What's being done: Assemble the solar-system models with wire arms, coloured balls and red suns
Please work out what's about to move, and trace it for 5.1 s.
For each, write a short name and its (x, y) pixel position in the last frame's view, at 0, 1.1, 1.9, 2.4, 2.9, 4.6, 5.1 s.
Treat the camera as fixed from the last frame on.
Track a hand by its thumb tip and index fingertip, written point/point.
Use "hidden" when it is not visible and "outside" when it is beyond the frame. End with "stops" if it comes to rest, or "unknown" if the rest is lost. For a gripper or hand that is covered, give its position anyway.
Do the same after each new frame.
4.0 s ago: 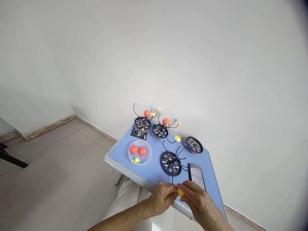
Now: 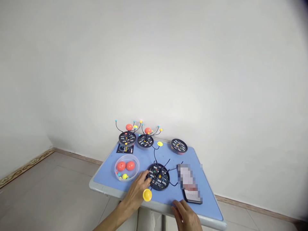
orange-yellow ringed planet: (147, 195) (146, 190) (137, 180) (135, 172) (132, 165) stops
left hand: (145, 182)/(153, 181) (126, 182)/(131, 176) (114, 182)/(120, 179) (115, 184)/(121, 179) (115, 184)/(121, 178) (147, 150)/(147, 146) (149, 150)/(149, 146)
right hand: (174, 206)/(171, 202) (167, 190)/(161, 186) (160, 188)/(157, 192) (158, 189)/(154, 191) (155, 187)/(150, 188) unknown

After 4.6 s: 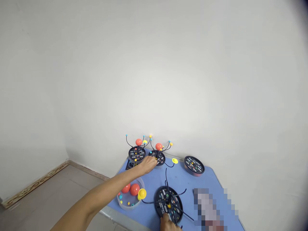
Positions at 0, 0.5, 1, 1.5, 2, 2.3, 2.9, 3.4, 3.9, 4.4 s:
yellow planet ball: (127, 197) (127, 197) (127, 197) (127, 197) (127, 197) (137, 193) (141, 221) outside outside outside

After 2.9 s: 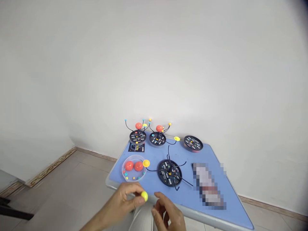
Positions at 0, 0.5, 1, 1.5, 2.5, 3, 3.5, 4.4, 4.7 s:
yellow planet ball: (144, 196) (182, 230) (182, 230) outside outside (177, 224) (181, 223) (190, 195) (189, 191)
left hand: (147, 194)/(146, 201) (184, 225)/outside outside outside/(186, 229) outside/(185, 222) (178, 230)/(180, 219) (182, 230)/(185, 217) (170, 185)/(171, 175) (173, 192)/(176, 187)
right hand: (155, 208)/(153, 196) outside/(176, 224) outside/(177, 223) outside outside outside/(173, 227) unknown

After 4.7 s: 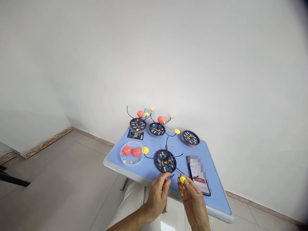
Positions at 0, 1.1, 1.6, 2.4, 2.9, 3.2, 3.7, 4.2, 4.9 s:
yellow planet ball: (182, 179) (177, 175) (177, 174) (177, 175) (177, 174) (177, 174) (177, 174) (173, 175) (173, 172)
left hand: (167, 179)/(171, 175) (172, 176)/(175, 176) (172, 178)/(176, 172) (172, 177)/(177, 174) (172, 177)/(177, 175) (173, 177)/(178, 177) (173, 177)/(178, 178) (174, 177)/(179, 179) (172, 174)/(176, 180)
right hand: (184, 179)/(181, 175) (179, 175)/(177, 171) (178, 175)/(178, 171) (177, 175)/(176, 171) (177, 174)/(176, 170) (177, 174)/(175, 171) (176, 175)/(175, 170) (177, 175)/(169, 173) (174, 172)/(171, 171)

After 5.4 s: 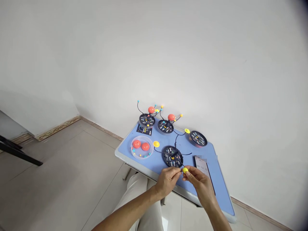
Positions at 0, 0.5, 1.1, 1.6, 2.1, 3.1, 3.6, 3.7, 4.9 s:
small blue planet ball: (133, 151) (133, 151) (133, 151) (133, 151) (133, 151) hidden hidden hidden (215, 183)
left hand: (181, 171)/(183, 176) (181, 171)/(183, 178) (182, 172)/(184, 176) (181, 170)/(184, 176) (179, 169)/(183, 173) (141, 173)/(146, 169) (133, 164)/(136, 160) (132, 164)/(136, 160) (201, 177)/(205, 173)
right hand: (186, 171)/(183, 169) (185, 170)/(183, 168) (184, 170)/(180, 167) (183, 170)/(178, 174) (183, 170)/(176, 166) (145, 151)/(141, 156) (133, 149)/(135, 148) (135, 148)/(136, 148) (216, 184)/(211, 179)

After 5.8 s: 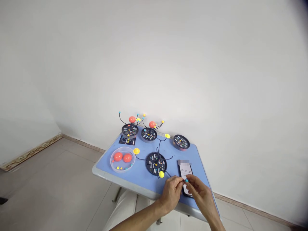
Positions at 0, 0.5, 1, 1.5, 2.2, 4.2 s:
small blue planet ball: (187, 181) (185, 181) (184, 181) (182, 180) (182, 178) (179, 178)
right hand: (187, 181)/(185, 177) (186, 180)/(181, 178) (186, 180)/(178, 180) (185, 178)/(179, 182) (182, 178)/(181, 179) (189, 180)/(178, 176)

